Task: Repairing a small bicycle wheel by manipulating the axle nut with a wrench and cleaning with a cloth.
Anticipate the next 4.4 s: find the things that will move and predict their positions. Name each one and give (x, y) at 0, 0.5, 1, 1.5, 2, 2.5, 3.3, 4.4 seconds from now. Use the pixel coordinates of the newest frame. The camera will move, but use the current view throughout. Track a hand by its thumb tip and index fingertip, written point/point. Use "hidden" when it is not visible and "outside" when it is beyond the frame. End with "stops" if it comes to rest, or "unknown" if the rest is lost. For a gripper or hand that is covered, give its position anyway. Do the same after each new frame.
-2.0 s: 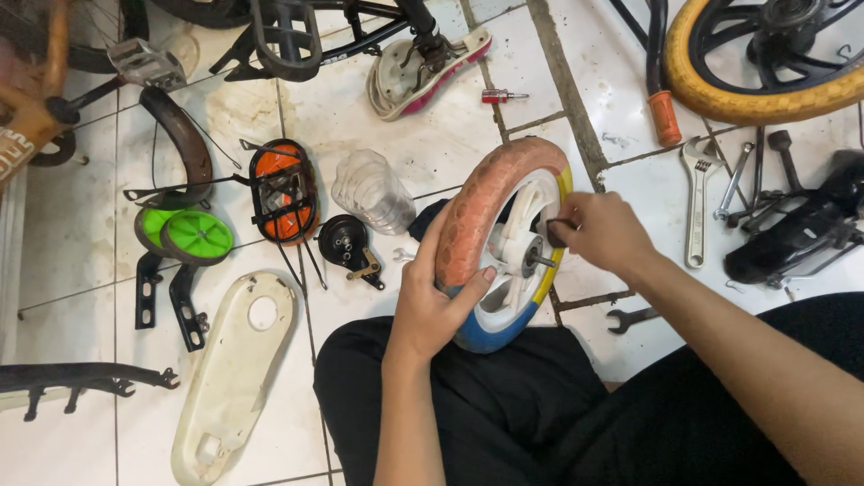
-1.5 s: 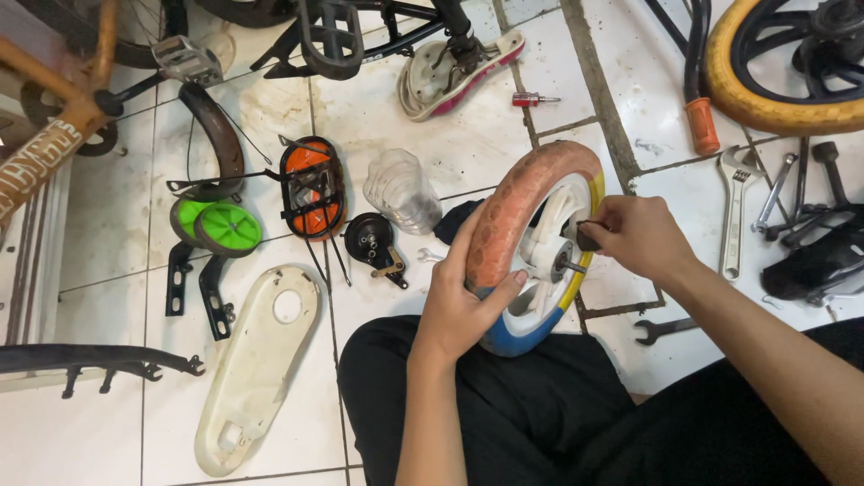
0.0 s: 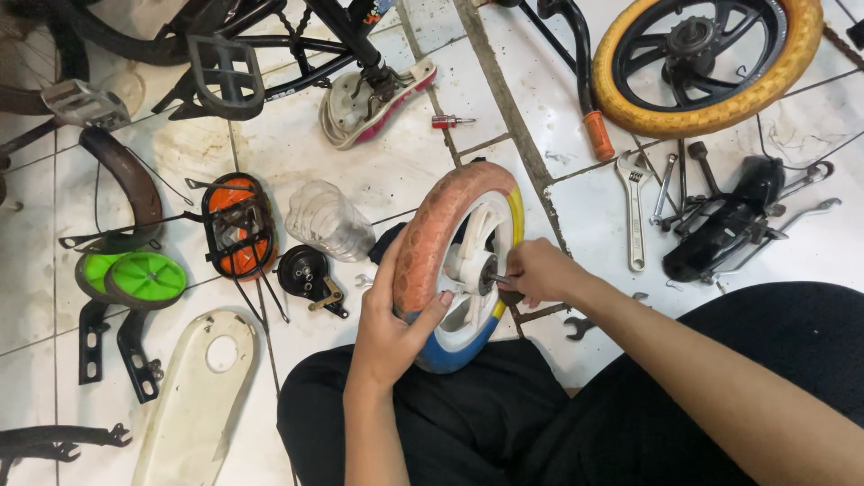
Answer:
small dark abrasive cloth: (510, 290) (505, 245) (513, 248) (512, 249) (508, 278) (511, 241) (516, 257) (512, 288)
right hand: (504, 287)/(510, 286) (503, 244)/(512, 241) (507, 246)/(514, 238) (506, 251)/(512, 243) (510, 279)/(508, 266) (508, 239)/(515, 235) (510, 255)/(516, 252) (507, 288)/(513, 283)

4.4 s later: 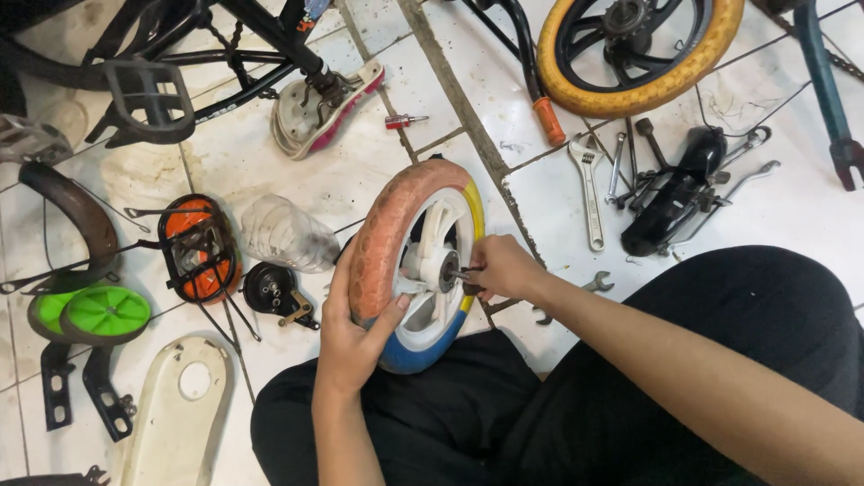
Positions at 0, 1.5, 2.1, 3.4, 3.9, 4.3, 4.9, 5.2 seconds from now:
small dark abrasive cloth: (473, 281) (468, 242) (466, 241) (470, 226) (473, 234) (476, 240) stops
left hand: (405, 297)/(362, 228) (405, 297)/(358, 227) (396, 299)/(350, 222) (405, 323)/(355, 246) (404, 316)/(351, 235) (418, 336)/(366, 246) (197, 410)/(151, 406) (213, 449)/(172, 447)
right hand: (468, 281)/(474, 275) (464, 237)/(467, 230) (461, 244)/(475, 175) (461, 228)/(461, 209) (464, 233)/(479, 224) (461, 246)/(476, 174) (462, 242)/(459, 203) (460, 238)/(457, 206)

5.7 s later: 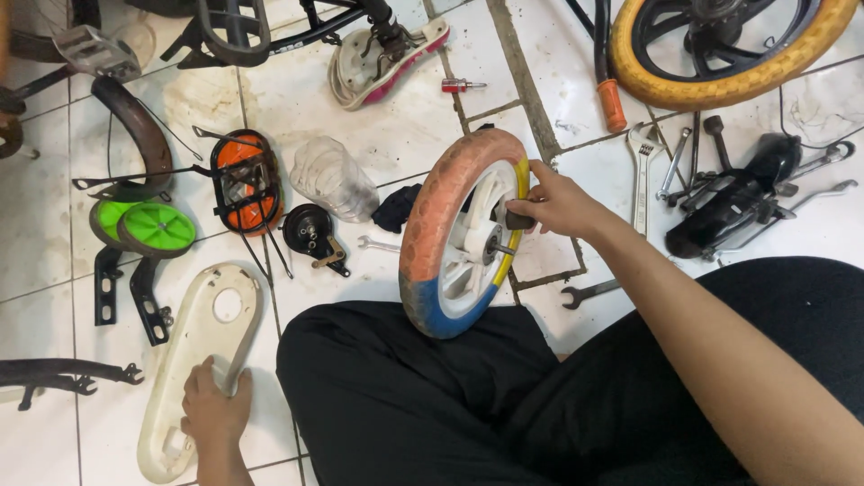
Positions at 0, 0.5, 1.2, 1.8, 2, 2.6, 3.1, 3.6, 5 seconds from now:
small bicycle wheel with pink, blue and yellow tire: (464, 234) (464, 233) (460, 235) (458, 216) (449, 211) (440, 207) (440, 208) (445, 230) (443, 232)
small dark abrasive cloth: (520, 215) (522, 220) (518, 225) (511, 197) (513, 209) (507, 220) (496, 217) (499, 232) (499, 226)
left hand: (244, 371)/(209, 359) (239, 373)/(211, 360) (194, 320)/(175, 307) (447, 223)/(397, 162) (427, 238)/(401, 200) (421, 240)/(394, 196) (422, 249)/(399, 201) (425, 264)/(404, 208) (425, 261)/(385, 212)
right hand: (509, 205)/(514, 179) (509, 212)/(520, 180) (507, 211)/(519, 178) (507, 195)/(525, 174) (518, 212)/(513, 207) (505, 221)/(503, 213) (499, 219)/(494, 214) (494, 237)/(513, 185) (492, 225)/(520, 171)

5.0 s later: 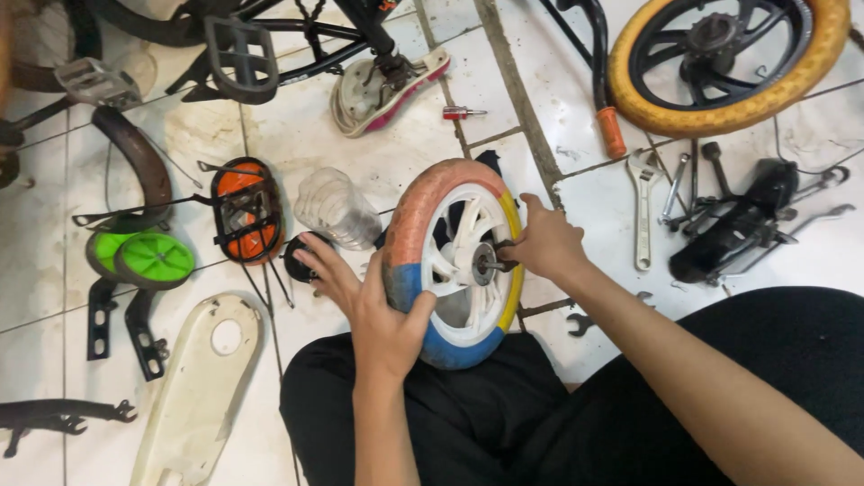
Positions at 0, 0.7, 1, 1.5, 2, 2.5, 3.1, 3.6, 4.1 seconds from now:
small dark abrasive cloth: (506, 254) (507, 237) (506, 266) (510, 236) (516, 264) (516, 279) (524, 271) (518, 306) (516, 287)
left hand: (437, 295)/(395, 247) (432, 300)/(406, 258) (433, 302)/(409, 254) (435, 305)/(416, 252) (430, 301)/(415, 268) (434, 303)/(420, 276) stops
right hand: (500, 254)/(526, 199) (502, 233)/(524, 184) (508, 269)/(514, 256) (511, 241)/(513, 232) (513, 272)/(518, 258) (515, 278)/(510, 271) (523, 271)/(527, 264) (510, 301)/(511, 296) (516, 284)/(516, 278)

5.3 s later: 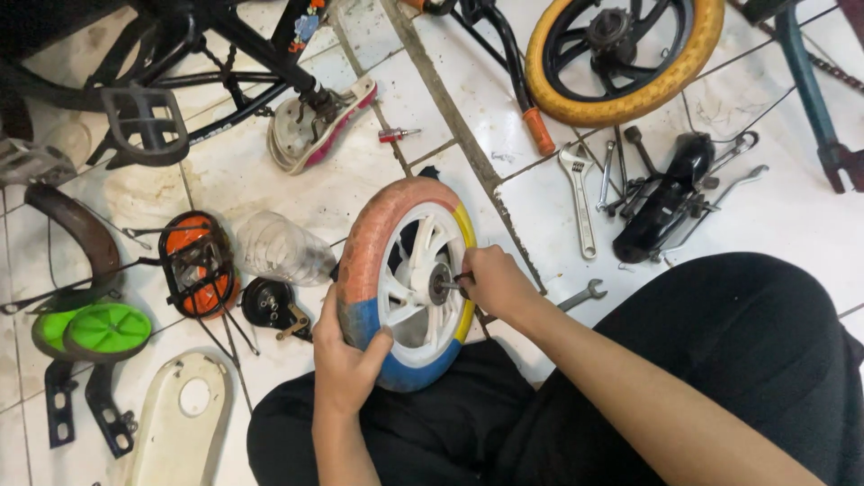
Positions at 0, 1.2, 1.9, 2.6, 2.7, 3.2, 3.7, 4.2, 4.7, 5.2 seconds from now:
small dark abrasive cloth: (464, 283) (470, 256) (466, 273) (468, 279) (465, 261) (461, 250) (464, 269) (459, 246) (463, 270) (459, 251)
left hand: (383, 326)/(361, 282) (386, 329)/(368, 305) (388, 332)/(368, 310) (387, 331)/(367, 314) (387, 332)/(368, 313) (389, 329)/(372, 301) (388, 328)/(368, 305) stops
right hand: (466, 281)/(468, 274) (470, 249)/(471, 246) (464, 273)/(470, 266) (463, 279)/(469, 272) (463, 261)/(469, 254) (456, 247)/(466, 242) (464, 269)/(467, 261) (454, 243)/(460, 237) (461, 268)/(465, 262) (458, 248)/(462, 242)

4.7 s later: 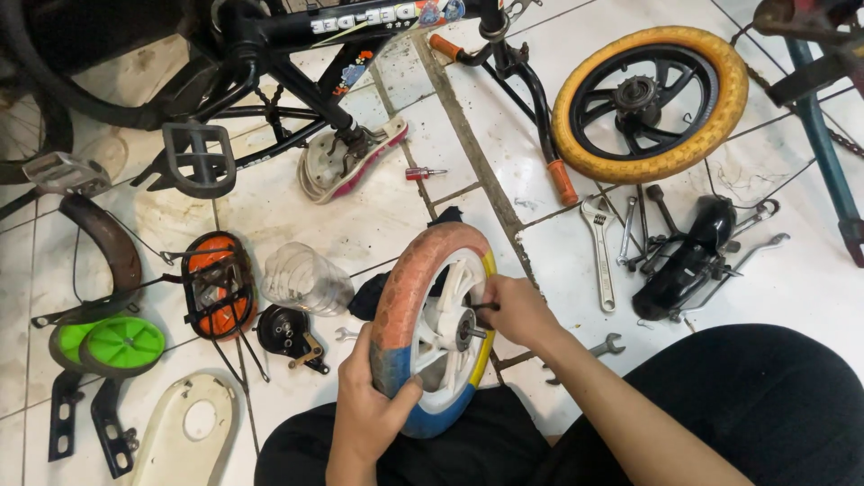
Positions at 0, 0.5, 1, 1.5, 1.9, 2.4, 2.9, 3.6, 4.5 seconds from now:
small bicycle wheel with pink, blue and yellow tire: (433, 331) (433, 332) (430, 330) (431, 330) (433, 330) (434, 331) (433, 331) (435, 329) (418, 306)
small dark abrasive cloth: (486, 315) (484, 296) (488, 312) (484, 319) (484, 320) (488, 298) (490, 287) (485, 309) (486, 328)
left hand: (416, 376)/(398, 353) (417, 376)/(399, 352) (415, 376)/(394, 361) (415, 378)/(396, 356) (419, 377)/(400, 356) (416, 376)/(402, 343) (414, 377)/(398, 345) (438, 394)/(411, 334) (384, 328)/(351, 302)
right hand: (484, 312)/(488, 306) (483, 292)/(487, 287) (487, 314)/(491, 307) (487, 314)/(489, 311) (490, 318)/(490, 316) (484, 293)/(495, 290) (482, 284)/(494, 278) (485, 309)/(485, 300) (486, 342)/(479, 324)

